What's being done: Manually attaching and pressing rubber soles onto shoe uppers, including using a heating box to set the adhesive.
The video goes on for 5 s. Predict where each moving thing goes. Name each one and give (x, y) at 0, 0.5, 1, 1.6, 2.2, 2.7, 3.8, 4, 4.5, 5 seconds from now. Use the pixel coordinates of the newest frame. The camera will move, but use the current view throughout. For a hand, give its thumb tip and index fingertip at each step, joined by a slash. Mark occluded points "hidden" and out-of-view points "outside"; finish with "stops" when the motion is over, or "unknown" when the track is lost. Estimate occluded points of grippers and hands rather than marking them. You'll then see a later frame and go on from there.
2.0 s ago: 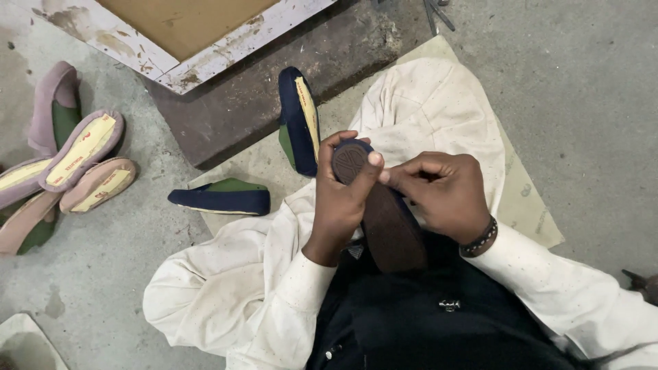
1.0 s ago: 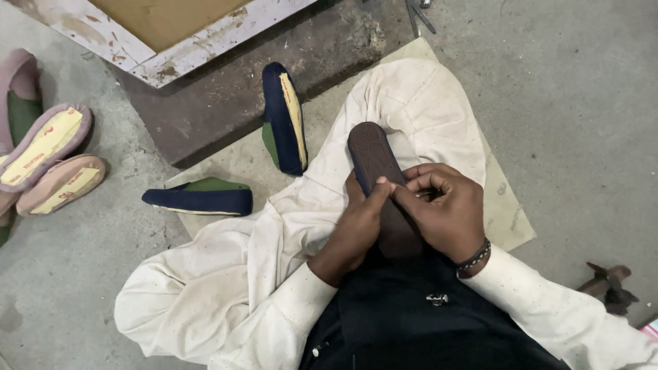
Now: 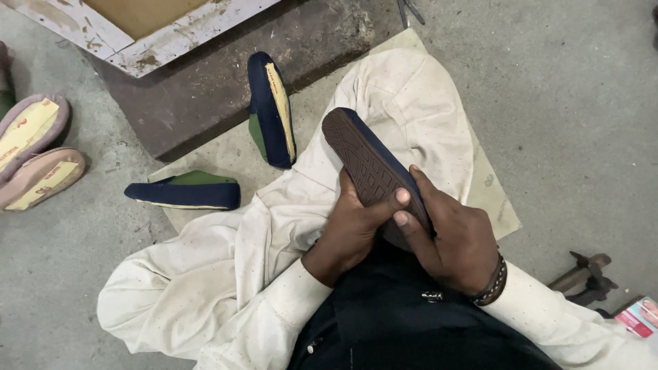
navy and green shoe with brown sole: (374, 175) (375, 181) (382, 181) (367, 188) (375, 191) (373, 195) (377, 203) (389, 209) (396, 203) (367, 157)
left hand: (404, 194)/(374, 157) (420, 184)/(372, 165) (431, 206)/(375, 152) (375, 199)/(347, 111) (389, 203)/(356, 137) (389, 198)/(351, 134) (359, 178)/(366, 161) (355, 169)/(366, 160) (344, 130)/(370, 170) (352, 128)/(330, 88)
right hand: (402, 217)/(414, 169) (421, 209)/(411, 177) (447, 196)/(439, 157) (405, 237)/(410, 196) (402, 223)/(415, 207) (389, 205)/(406, 204) (372, 194)/(376, 165) (381, 174)/(385, 160) (379, 105)/(387, 155) (386, 242)/(381, 172)

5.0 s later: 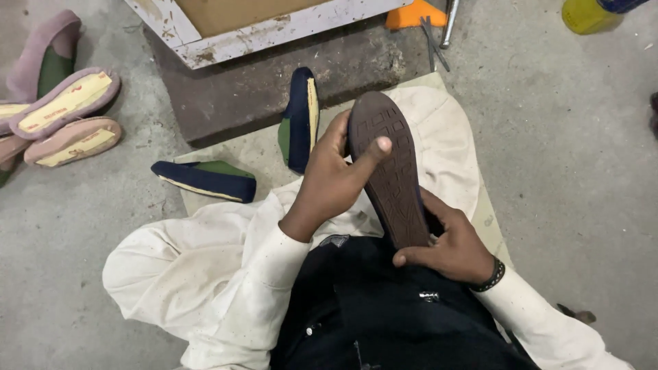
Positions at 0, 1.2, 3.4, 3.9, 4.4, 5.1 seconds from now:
navy and green shoe with brown sole: (391, 173) (111, 244) (82, 324) stops
brown rubber sole: hidden hidden outside outside outside (398, 126)
brown heating box door: (234, 13) hidden hidden hidden outside (234, 27)
left hand: (387, 141)/(371, 107) (39, 325)/outside outside outside outside (318, 104)/(300, 95)
right hand: (395, 252)/(400, 187) (29, 315)/outside unknown

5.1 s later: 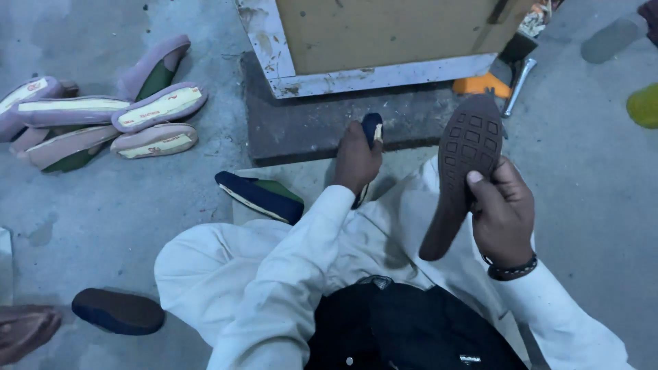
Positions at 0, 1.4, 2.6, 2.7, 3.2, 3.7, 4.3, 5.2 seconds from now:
navy and green shoe upper: (368, 154) (452, 244) (463, 213) (476, 230) (468, 238) (464, 239) (460, 238) (469, 244)
brown rubber sole: (463, 173) (473, 250) (520, 223) (518, 243) (492, 244) (481, 242) (479, 244) (486, 250)
left hand: (379, 142)/(362, 131) (453, 198)/(456, 179) (431, 244)/(410, 227) (450, 280)/(428, 227) (452, 293)/(448, 231) (447, 293)/(445, 232) (493, 242)/(477, 179) (488, 222)/(489, 192)
right hand: (479, 173)/(472, 158) (470, 237)/(479, 199) (538, 220)/(581, 188) (541, 226)/(584, 194) (509, 222)/(535, 199) (493, 215)/(518, 194) (489, 216)/(503, 209) (491, 236)/(499, 242)

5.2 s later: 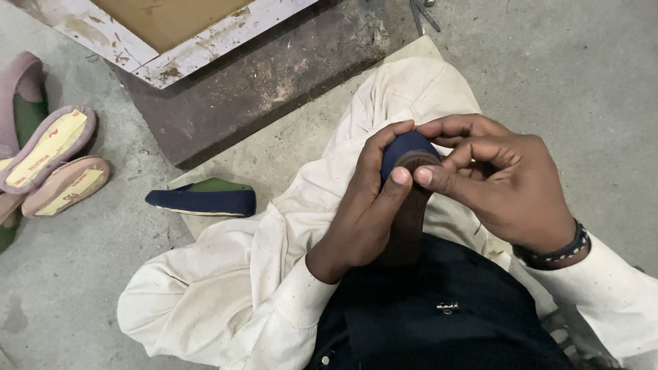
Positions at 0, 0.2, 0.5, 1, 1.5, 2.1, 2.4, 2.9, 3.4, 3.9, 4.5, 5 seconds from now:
navy and green shoe upper: (405, 190) (404, 192) (389, 190) (391, 201) (400, 196) (391, 190) (385, 187) (387, 193) (382, 187) (387, 190) (404, 178) (397, 178)
brown rubber sole: (409, 206) (408, 207) (383, 193) (389, 203) (399, 197) (389, 192) (384, 188) (385, 195) (380, 189) (383, 192) (394, 180) (392, 180)
left hand: (403, 170)/(406, 126) (399, 169)/(406, 129) (349, 127)/(371, 104) (374, 161)/(366, 137) (397, 170)/(375, 155) (412, 164)/(389, 166) (403, 156)/(371, 158) (400, 146)/(375, 158) (399, 136)/(365, 151) (387, 186)/(378, 184) (425, 185)/(403, 182) (448, 192)/(412, 183)
right hand: (420, 178)/(431, 181) (415, 175)/(429, 174) (396, 122)/(391, 108) (404, 198)/(404, 164) (403, 204)/(419, 206) (393, 197)/(408, 158) (386, 183)/(396, 155) (394, 186)/(401, 166) (384, 158)/(395, 159) (402, 244)/(406, 178) (421, 228)/(437, 177) (444, 209)/(429, 191)

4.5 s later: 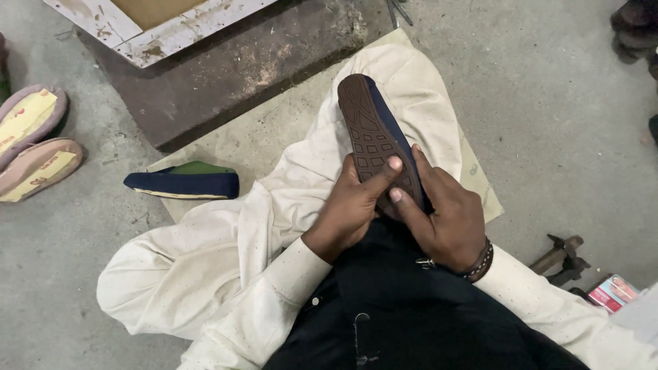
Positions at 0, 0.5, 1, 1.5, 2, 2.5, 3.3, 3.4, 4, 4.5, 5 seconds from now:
navy and green shoe upper: (382, 147) (376, 149) (369, 179) (377, 169) (376, 169) (382, 174) (390, 177) (395, 178) (406, 168) (388, 112) (403, 157)
brown rubber sole: (374, 149) (371, 151) (366, 181) (374, 171) (372, 173) (380, 177) (389, 180) (394, 181) (406, 170) (392, 111) (409, 159)
left hand: (401, 152)/(381, 153) (421, 159)/(389, 156) (351, 168)/(343, 126) (373, 183)/(355, 124) (384, 173)/(364, 125) (388, 157)/(378, 122) (344, 122)/(370, 133) (337, 124)/(368, 143) (351, 82)/(376, 125) (379, 86)/(352, 60) (400, 127)/(399, 107)
right hand: (397, 191)/(411, 146) (417, 177)/(404, 162) (403, 214)/(404, 178) (398, 213)/(401, 180) (393, 194)/(403, 173) (389, 172)/(402, 145) (407, 131)/(399, 125) (417, 115)/(392, 122) (405, 82)/(392, 115) (396, 196)/(391, 141) (429, 111)/(413, 81)

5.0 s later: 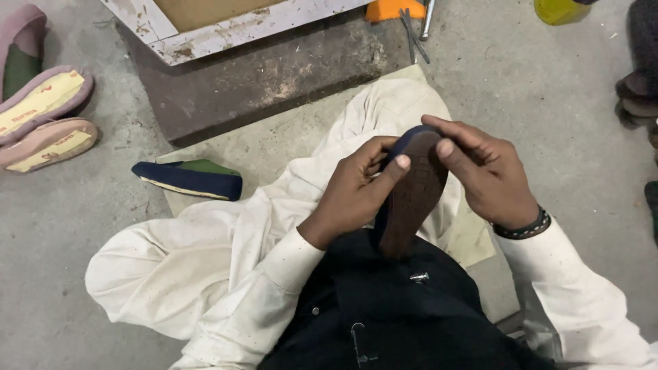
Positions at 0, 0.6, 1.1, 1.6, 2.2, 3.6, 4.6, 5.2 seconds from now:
navy and green shoe upper: (409, 189) (395, 191) (323, 190) (31, 306) (64, 346) (48, 348) (48, 348) hidden
navy and green shoe upper: (189, 180) (189, 180) (189, 180) (189, 180) (189, 180) (275, 123) (267, 147) hidden
brown rubber sole: (414, 192) (399, 194) (327, 197) (44, 301) (68, 329) (47, 346) (47, 346) hidden
brown heating box door: (206, 11) (206, 11) (206, 11) (206, 11) (206, 11) (206, 11) outside hidden
left hand: (409, 159)/(410, 141) (390, 150)/(387, 157) (286, 168)/(284, 157) outside (110, 339)/(103, 352) (301, 114)/(254, 115) (262, 55)/(249, 41) outside
right hand: (438, 149)/(427, 119) (403, 140)/(386, 143) (292, 149)/(274, 141) outside (119, 325)/(103, 343) (298, 160)/(297, 126) outside unknown

